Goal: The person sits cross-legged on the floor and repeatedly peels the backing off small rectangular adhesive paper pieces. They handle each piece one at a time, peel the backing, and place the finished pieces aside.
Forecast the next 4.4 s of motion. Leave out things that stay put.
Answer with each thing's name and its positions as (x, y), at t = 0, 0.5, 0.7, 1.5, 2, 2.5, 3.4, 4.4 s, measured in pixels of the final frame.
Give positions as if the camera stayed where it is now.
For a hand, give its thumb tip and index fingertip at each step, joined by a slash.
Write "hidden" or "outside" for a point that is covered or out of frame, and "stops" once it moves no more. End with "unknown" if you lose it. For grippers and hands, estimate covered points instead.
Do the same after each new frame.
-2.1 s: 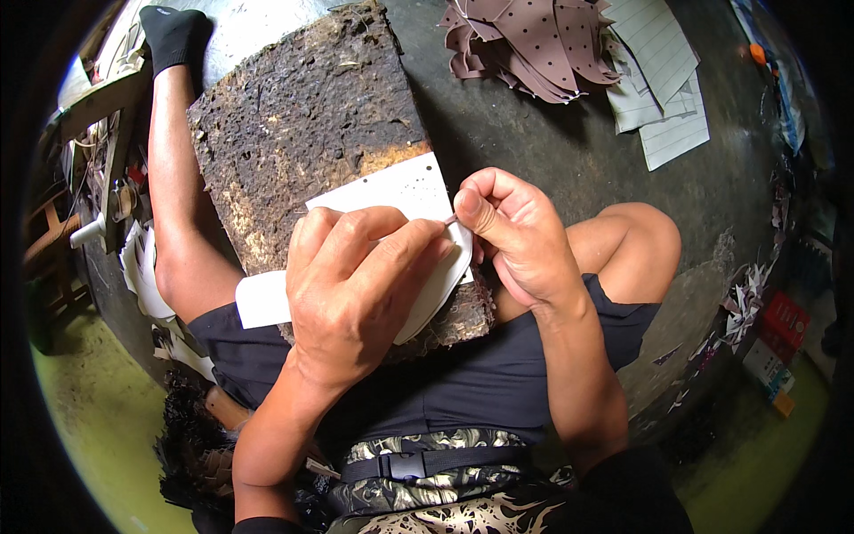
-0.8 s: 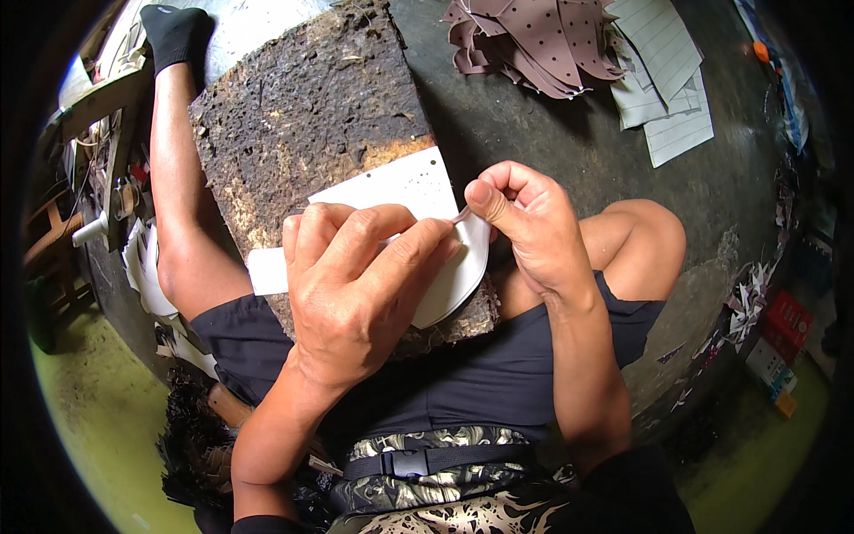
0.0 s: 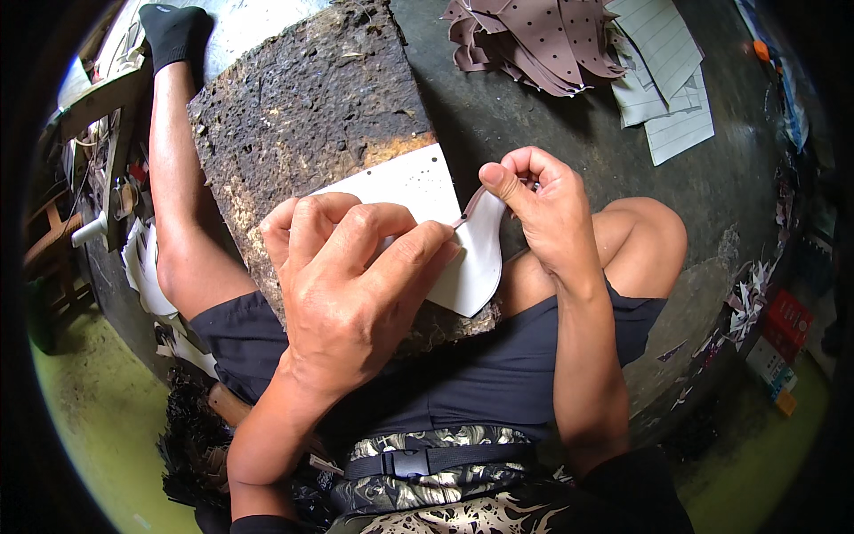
curved white-backed mauve dotted piece: (470, 263) (489, 244) (486, 248) (495, 228) (497, 219) (499, 210) (515, 206) (543, 199)
left hand: (436, 257)/(438, 234) (439, 255)/(440, 234) (440, 257)/(440, 236) (429, 258)/(436, 238) (435, 262)/(441, 236) (435, 258)/(439, 234) (445, 253)/(443, 232) (451, 251)/(458, 215)
right hand: (477, 165)/(492, 181) (545, 152)/(551, 134) (469, 200)/(542, 127) (459, 187)/(506, 109) (459, 184)/(485, 110) (469, 181)/(490, 118) (498, 172)/(515, 124) (552, 156)/(573, 126)

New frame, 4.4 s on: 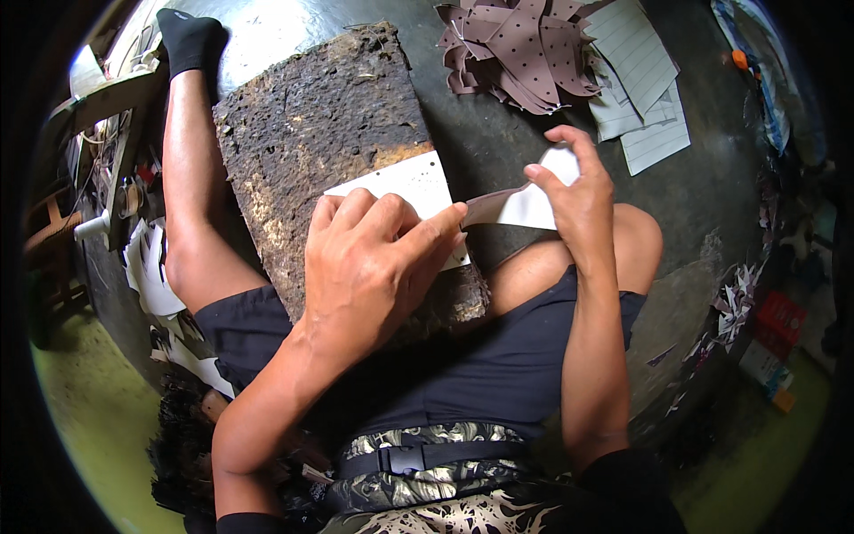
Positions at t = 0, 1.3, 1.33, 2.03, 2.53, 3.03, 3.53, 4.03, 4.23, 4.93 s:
curved white-backed mauve dotted piece: (526, 203) (303, 270) (304, 270) (306, 262) (457, 226) (452, 231) (456, 230) (414, 288) (425, 282) (450, 274)
left hand: (445, 246)/(452, 214) (439, 241)/(435, 204) (439, 240)/(435, 205) (443, 244)/(443, 206) (443, 245)/(443, 212) (427, 247)/(431, 216) stops
right hand: (534, 168)/(552, 140) (448, 206)/(446, 197) (449, 207)/(446, 200) (451, 192)/(447, 199) (460, 177)/(455, 193) (453, 181)/(449, 199) (461, 177)/(456, 198) (468, 172)/(467, 191) (472, 170)/(470, 189) (481, 164)/(488, 183)

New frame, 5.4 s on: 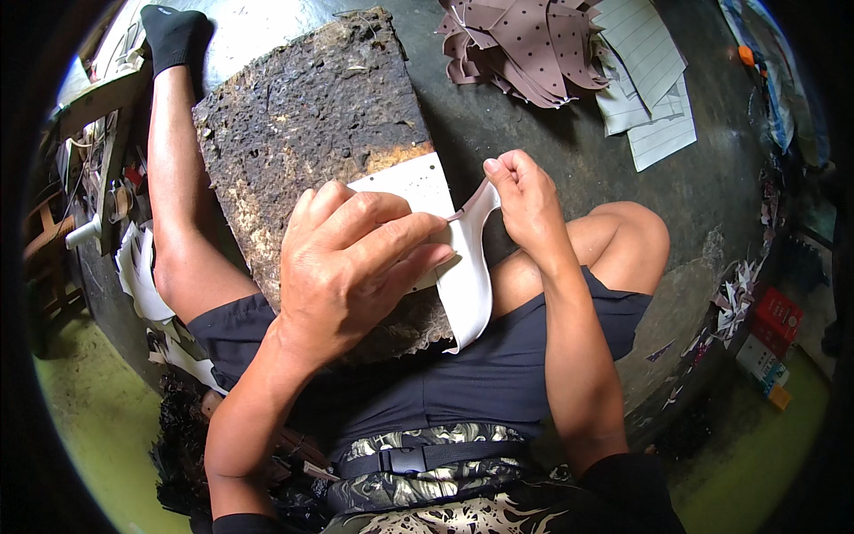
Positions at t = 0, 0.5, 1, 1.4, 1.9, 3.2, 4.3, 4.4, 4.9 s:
curved white-backed mauve dotted piece: (466, 271) (478, 250) (519, 217) (577, 147) (550, 35) hidden hidden hidden hidden
curved white-backed mauve dotted piece: hidden hidden hidden hidden (162, 284) (438, 243) (460, 243) stops
left hand: (430, 252)/(431, 226) (451, 247)/(446, 225) (456, 232)/(449, 215) (464, 250)/(467, 219) (151, 289)/(144, 286) (404, 265)/(402, 228) (433, 253)/(442, 221) stops
right hand: (488, 159)/(494, 175) (524, 145)/(518, 161) (660, 172)/(610, 165) (602, 131)/(601, 123) (567, 53)/(578, 23) (459, 238)/(452, 223) (452, 195)/(452, 202) (452, 199)/(452, 207) (454, 192)/(453, 204)

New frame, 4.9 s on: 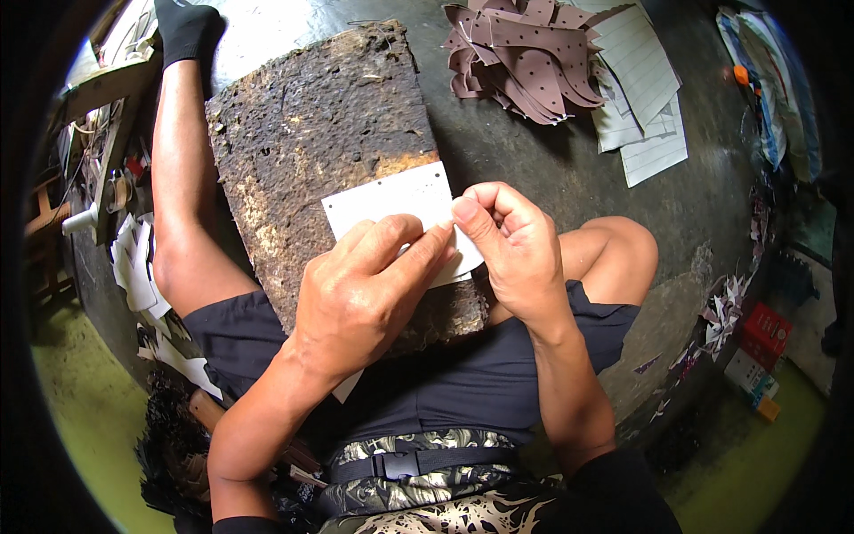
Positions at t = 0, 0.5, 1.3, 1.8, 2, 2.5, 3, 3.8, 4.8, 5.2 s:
curved white-backed mauve dotted piece: (454, 258) (449, 263) (418, 309) (436, 299) (445, 294) (460, 288) (468, 282) (500, 231) (416, 294) (416, 298)
left hand: (439, 260)/(445, 227) (431, 258)/(435, 234) (429, 262)/(439, 233) (432, 260)/(438, 233) (430, 260)/(436, 234) (432, 259)/(436, 236) (432, 257)/(439, 236) (406, 231)/(419, 193) (435, 244)/(429, 206) (432, 250)/(442, 222)
right hand: (455, 200)/(453, 212) (455, 196)/(450, 215) (470, 178)/(466, 196) (469, 176)/(469, 194) (472, 173)/(474, 193) (476, 171)/(480, 189) (481, 168)/(490, 187) (499, 230)/(510, 184) (451, 220)/(449, 200) (462, 208)/(452, 206)

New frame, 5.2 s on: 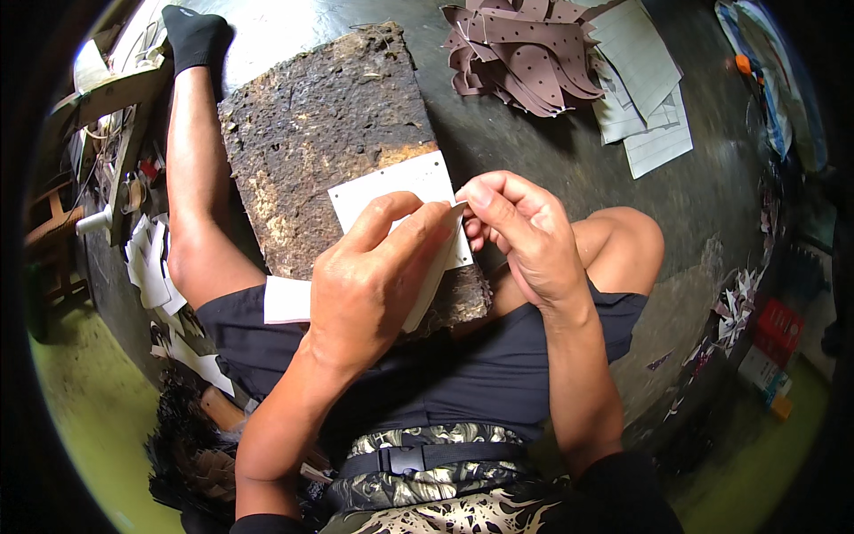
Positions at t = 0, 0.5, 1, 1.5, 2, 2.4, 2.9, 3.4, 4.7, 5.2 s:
curved white-backed mauve dotted piece: (424, 291) (427, 286) (429, 281) (432, 277) (436, 274) (440, 270) (449, 265) (455, 261) (488, 233) (494, 207)
right hand: (463, 197)/(454, 196) (460, 190)/(451, 200) (463, 185)/(453, 203) (463, 184)/(450, 202) (459, 187)/(451, 203) (457, 187)/(451, 202) (460, 183)/(458, 201) (461, 182)/(462, 196) (527, 171)/(531, 143) (460, 201)/(517, 147)

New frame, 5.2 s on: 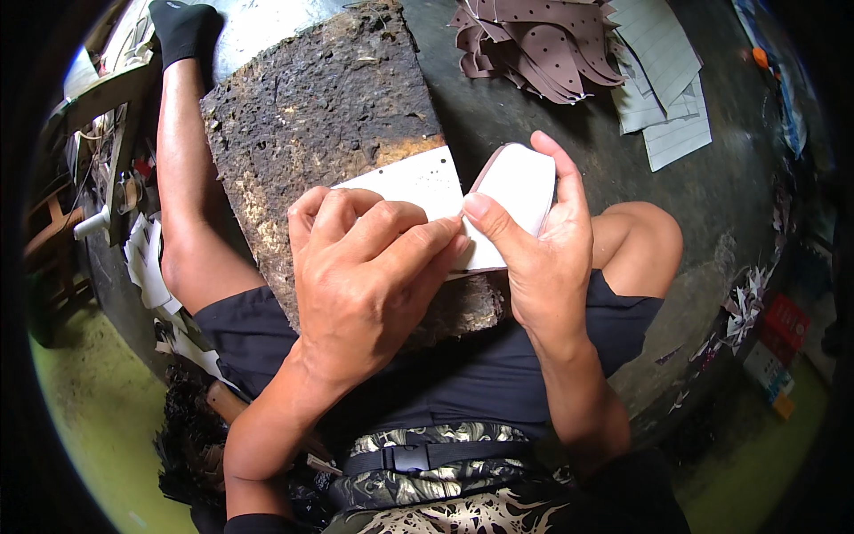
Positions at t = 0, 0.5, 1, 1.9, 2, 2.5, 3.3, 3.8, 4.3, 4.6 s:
curved white-backed mauve dotted piece: (507, 207) (505, 207) (502, 202) (501, 206) (502, 205) (507, 203) (523, 200) (741, 17) (555, 22) (558, 34)
left hand: (450, 249)/(449, 228) (441, 259)/(451, 232) (438, 260)/(449, 228) (440, 252)/(443, 222) (442, 252)/(445, 221) (450, 243)/(450, 219) (459, 231)/(468, 206) (409, 280)/(420, 263) (163, 283)/(150, 274) (184, 252)/(167, 243)
right hand: (469, 199)/(532, 138) (473, 191)/(531, 120) (473, 189)/(522, 121) (482, 186)/(521, 131) (484, 185)/(523, 132) (493, 184)/(533, 137) (525, 172)/(562, 135) unknown

